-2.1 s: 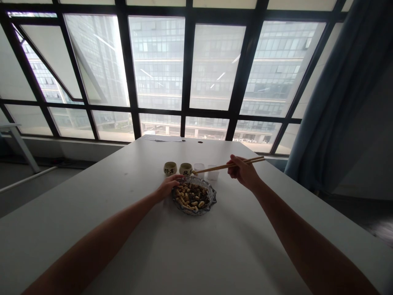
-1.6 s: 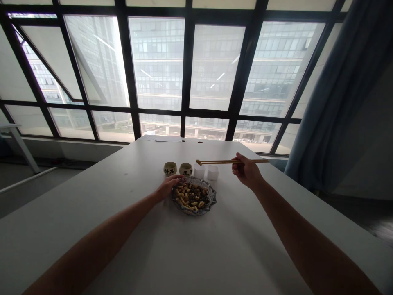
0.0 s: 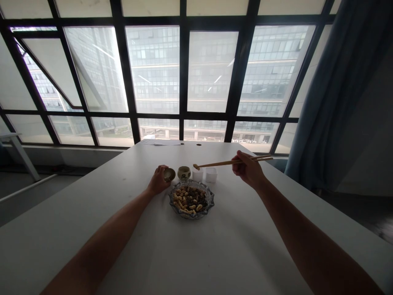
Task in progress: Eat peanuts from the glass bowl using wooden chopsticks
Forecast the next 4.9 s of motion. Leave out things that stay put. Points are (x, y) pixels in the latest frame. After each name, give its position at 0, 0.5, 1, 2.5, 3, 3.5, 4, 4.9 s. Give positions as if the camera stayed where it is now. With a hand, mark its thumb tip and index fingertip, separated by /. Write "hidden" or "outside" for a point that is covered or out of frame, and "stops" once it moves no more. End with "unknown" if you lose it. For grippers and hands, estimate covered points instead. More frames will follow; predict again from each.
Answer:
wooden chopsticks: (233, 162) (233, 163) (233, 164) (221, 167) (216, 166) (220, 177) (219, 183) (217, 205)
left hand: (170, 181)/(169, 168) (170, 179)/(165, 167) (171, 176)/(163, 167) (185, 180)/(187, 168) (186, 178)/(186, 165) (186, 176)/(185, 165) (172, 179)/(166, 165) (170, 178)/(162, 167)
right hand: (236, 151)/(234, 160) (234, 151)/(233, 161) (231, 152)/(232, 162) (219, 157)/(218, 166) (214, 157)/(211, 166) (211, 176)/(215, 184) (210, 183)/(212, 190) (211, 203)/(209, 207)

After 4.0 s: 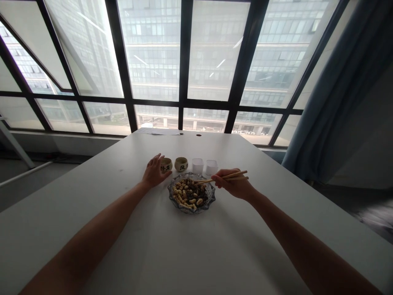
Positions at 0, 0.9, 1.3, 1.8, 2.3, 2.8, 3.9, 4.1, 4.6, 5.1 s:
wooden chopsticks: (222, 179) (218, 200) (220, 201) (224, 196) (222, 195) (223, 195) (229, 186) (231, 193) (224, 207) (228, 205)
right hand: (213, 178)/(215, 185) (213, 199)/(211, 202) (213, 197)/(215, 204) (218, 191)/(217, 199) (217, 191)/(216, 197) (218, 191)/(217, 198) (230, 177)/(228, 185) (225, 186)/(223, 192) (217, 204)/(214, 207) (220, 203)/(217, 205)

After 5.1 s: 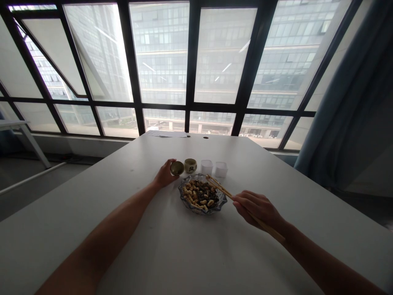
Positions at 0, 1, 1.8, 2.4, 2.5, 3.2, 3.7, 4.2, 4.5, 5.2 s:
wooden chopsticks: (243, 206) (244, 207) (202, 163) (235, 168) (238, 170) (238, 175) (238, 174) (233, 176) (237, 173) (241, 168)
left hand: (178, 176)/(176, 161) (178, 176)/(176, 162) (179, 176)/(176, 162) (180, 173)/(173, 161) (180, 172)/(172, 162) (181, 169)/(174, 162) (190, 177)/(190, 175) (186, 173)/(189, 174) (187, 176)/(189, 175) (186, 178)/(192, 175)
right hand: (234, 203)/(230, 206) (236, 201)/(232, 203) (198, 156)/(199, 165) (232, 158)/(229, 169) (233, 160)/(231, 171) (229, 167)/(232, 179) (227, 165)/(233, 178) (225, 168)/(227, 179) (230, 164)/(230, 175) (237, 157)/(236, 167)

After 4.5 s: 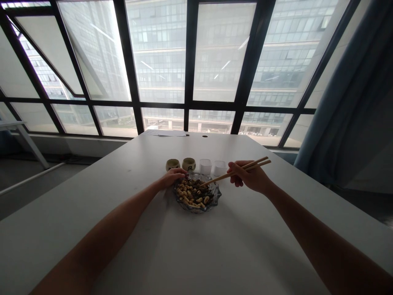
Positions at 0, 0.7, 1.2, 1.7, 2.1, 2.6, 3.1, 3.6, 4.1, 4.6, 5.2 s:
wooden chopsticks: (236, 172) (240, 167) (241, 167) (241, 168) (240, 167) (241, 166) (240, 166) (243, 168) (247, 167) (249, 165) (254, 160)
glass bowl of nuts: (197, 193) (200, 195) (204, 198) (204, 197) (204, 198) (201, 193) stops
dark raisin: hidden (203, 173) (206, 176) (206, 175) (205, 175) (205, 170) (205, 169) (208, 170) (213, 170) (213, 166) (218, 155)
left hand: (185, 176)/(188, 175) (185, 177)/(190, 174) (190, 175)/(189, 180) (190, 174)/(183, 181) (191, 177)/(188, 180) (187, 177)/(188, 177) (187, 174)/(188, 176) (188, 167)/(184, 173) (207, 166)/(205, 154) (206, 169)/(206, 154) (206, 167)/(211, 152)
right hand: (228, 163)/(229, 174) (236, 156)/(235, 167) (237, 156)/(237, 167) (236, 156)/(237, 167) (235, 157)/(236, 167) (238, 154)/(238, 165) (238, 156)/(237, 166) (241, 156)/(241, 166) (246, 157)/(246, 166) (249, 154)/(247, 164) (259, 151)/(254, 160)

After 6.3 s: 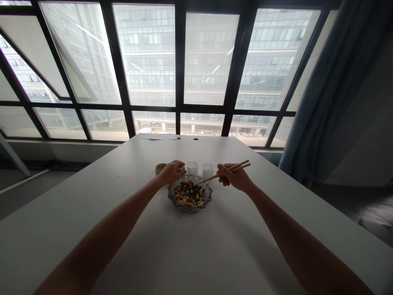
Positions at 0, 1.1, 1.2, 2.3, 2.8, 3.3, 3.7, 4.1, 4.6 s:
wooden chopsticks: (223, 174) (220, 176) (221, 176) (222, 170) (228, 168) (230, 166) (234, 166) stops
dark raisin: hidden hidden hidden (190, 179) (196, 172) (198, 169) (202, 169) (204, 165) (201, 168)
left hand: (185, 171)/(186, 165) (175, 183)/(177, 181) (175, 183)/(176, 182) (175, 183)/(175, 183) (176, 183)/(174, 185) (176, 179)/(174, 183) (193, 171)/(192, 160) (192, 170)/(195, 157) (190, 167)/(197, 154)
right hand: (217, 165)/(218, 175) (213, 170)/(217, 179) (213, 170)/(217, 179) (219, 162)/(219, 170) (227, 159)/(228, 166) (230, 156)/(230, 164) (232, 156)/(233, 164) (238, 155)/(236, 163) (238, 156)/(235, 164)

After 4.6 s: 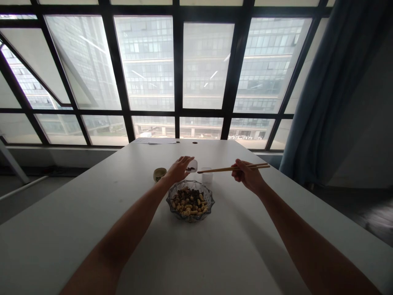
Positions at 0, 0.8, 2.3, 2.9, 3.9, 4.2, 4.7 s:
wooden chopsticks: (233, 169) (232, 170) (220, 189) (226, 210) (223, 211) (224, 210) (221, 210)
translucent plastic cup: (192, 166) (191, 171) (189, 175) stops
left hand: (188, 171)/(195, 158) (192, 175)/(190, 163) (173, 188)/(175, 189) (173, 200)/(173, 189) (174, 201)/(175, 192) stops
right hand: (236, 160)/(233, 167) (232, 162)/(232, 168) (217, 182)/(215, 190) (223, 202)/(220, 209) (220, 203)/(218, 209) (219, 202)/(218, 209) (217, 204)/(216, 211)

